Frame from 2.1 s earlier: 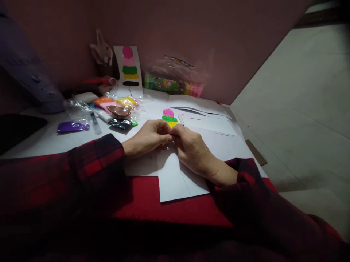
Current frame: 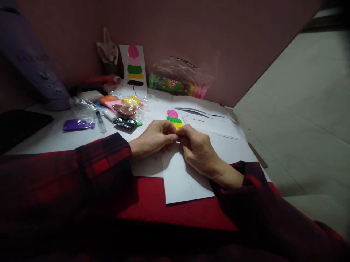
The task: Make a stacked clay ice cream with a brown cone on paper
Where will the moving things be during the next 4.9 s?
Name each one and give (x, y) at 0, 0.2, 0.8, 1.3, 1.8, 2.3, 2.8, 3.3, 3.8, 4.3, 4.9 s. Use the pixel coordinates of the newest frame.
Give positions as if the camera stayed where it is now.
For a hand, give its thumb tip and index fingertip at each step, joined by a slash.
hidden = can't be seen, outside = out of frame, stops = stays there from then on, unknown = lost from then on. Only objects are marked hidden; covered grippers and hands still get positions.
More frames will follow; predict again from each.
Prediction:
small metal fork: (185, 121) (185, 121) (185, 121) (185, 121) (185, 121) (185, 121) (185, 121) (185, 121) (185, 121) (185, 121) (175, 113)
left hand: (178, 137)/(178, 136) (178, 135)/(176, 136) (179, 126)/(176, 129) (180, 130)/(179, 130) (184, 130)/(178, 133) (181, 126)/(179, 127) (182, 126)/(179, 133) (182, 125)/(177, 132) (182, 128)/(181, 127) (171, 117)/(165, 122) (176, 109)/(175, 120)
right hand: (184, 140)/(177, 139) (184, 140)/(178, 138) (185, 134)/(182, 133) (180, 139)/(175, 130) (178, 135)/(180, 133) (183, 126)/(185, 127) (181, 130)/(180, 128) (177, 135)/(175, 135) (182, 129)/(176, 130) (194, 116)/(193, 122) (185, 122)/(181, 123)

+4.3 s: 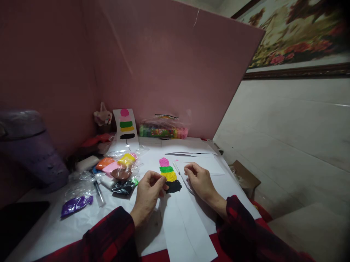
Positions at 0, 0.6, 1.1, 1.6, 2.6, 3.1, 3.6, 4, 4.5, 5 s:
small metal fork: (178, 171) (169, 167) (148, 158) (147, 157) (146, 160) stops
left hand: (167, 176)/(162, 180) (170, 171)/(171, 176) (152, 152)/(151, 160) (150, 154)/(152, 160) (151, 158)/(150, 160) (149, 159)/(148, 160) (147, 157)/(144, 158) (151, 157)/(148, 158) (150, 158)/(147, 158) (148, 156)/(145, 157)
right hand: (185, 167)/(185, 171) (179, 175)/(176, 177) (177, 159)/(174, 161) (177, 161)/(175, 164) (174, 163)/(174, 169) stops

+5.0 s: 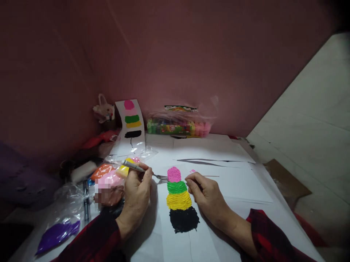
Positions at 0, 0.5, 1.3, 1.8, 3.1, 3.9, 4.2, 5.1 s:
small metal fork: (145, 172) (147, 171) (149, 172) (144, 172) (200, 169) (204, 168) stops
left hand: (152, 169)/(148, 169) (155, 170)/(150, 169) (156, 170)/(152, 170) (152, 169)/(148, 169) (206, 257)/(205, 258) (207, 260)/(204, 261) (208, 255)/outside (207, 254)/outside
right hand: (189, 180)/(187, 187) (189, 180)/(187, 187) (189, 180)/(187, 187) (189, 180)/(187, 187) (186, 174)/(183, 178) (189, 171)/(187, 175) (189, 172)/(185, 176) (190, 171)/(187, 173)

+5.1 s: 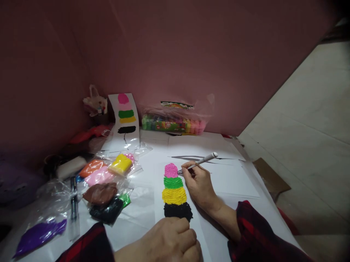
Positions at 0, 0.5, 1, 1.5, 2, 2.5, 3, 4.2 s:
small metal fork: (197, 164) (197, 164) (198, 164) (202, 163) (209, 154) (188, 185) (186, 193) (186, 193)
left hand: (198, 247)/(193, 256) (198, 249)/(193, 258) (199, 248)/(194, 257) (199, 248)/(193, 258) (200, 246)/(198, 245) (163, 187)/(164, 180) (157, 192)/(156, 183) (178, 220)/(173, 213)
right hand: (184, 168)/(181, 170) (185, 168)/(182, 170) (186, 168)/(183, 171) (188, 166)/(185, 168) (206, 165)/(201, 161) (204, 175)/(198, 175) (202, 199)/(195, 192) (187, 213)/(187, 212)

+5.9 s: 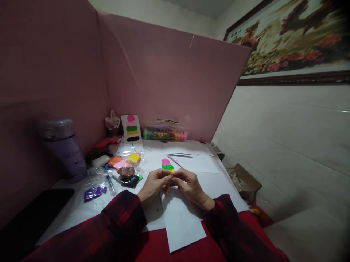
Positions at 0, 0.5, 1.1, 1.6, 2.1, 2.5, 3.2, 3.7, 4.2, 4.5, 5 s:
left hand: (175, 175)/(174, 177) (171, 171)/(168, 173) (175, 176)/(173, 177) (171, 174)/(169, 173) (175, 177)/(171, 178) (173, 175)/(170, 175) (176, 176)/(174, 183) (175, 177)/(175, 178) (175, 176)/(174, 180) (175, 175)/(175, 182) (174, 175)/(171, 175)
right hand: (173, 179)/(171, 177) (176, 175)/(177, 176) (173, 179)/(171, 177) (177, 171)/(178, 172) (173, 178)/(172, 177) (173, 180)/(172, 179) (176, 179)/(172, 177) (176, 178)/(172, 176) (173, 181)/(170, 173) (175, 180)/(172, 179) (175, 179)/(172, 180)

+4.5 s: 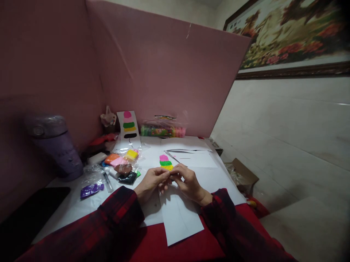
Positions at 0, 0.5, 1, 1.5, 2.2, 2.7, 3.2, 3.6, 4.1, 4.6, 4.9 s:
left hand: (172, 171)/(173, 178) (171, 171)/(168, 171) (171, 170)/(169, 172) (173, 173)/(169, 172) (173, 174)/(170, 169) (171, 170)/(170, 171) (172, 172)/(171, 175) (173, 172)/(173, 172) (171, 172)/(172, 170) (171, 170)/(171, 178) (174, 174)/(173, 175)

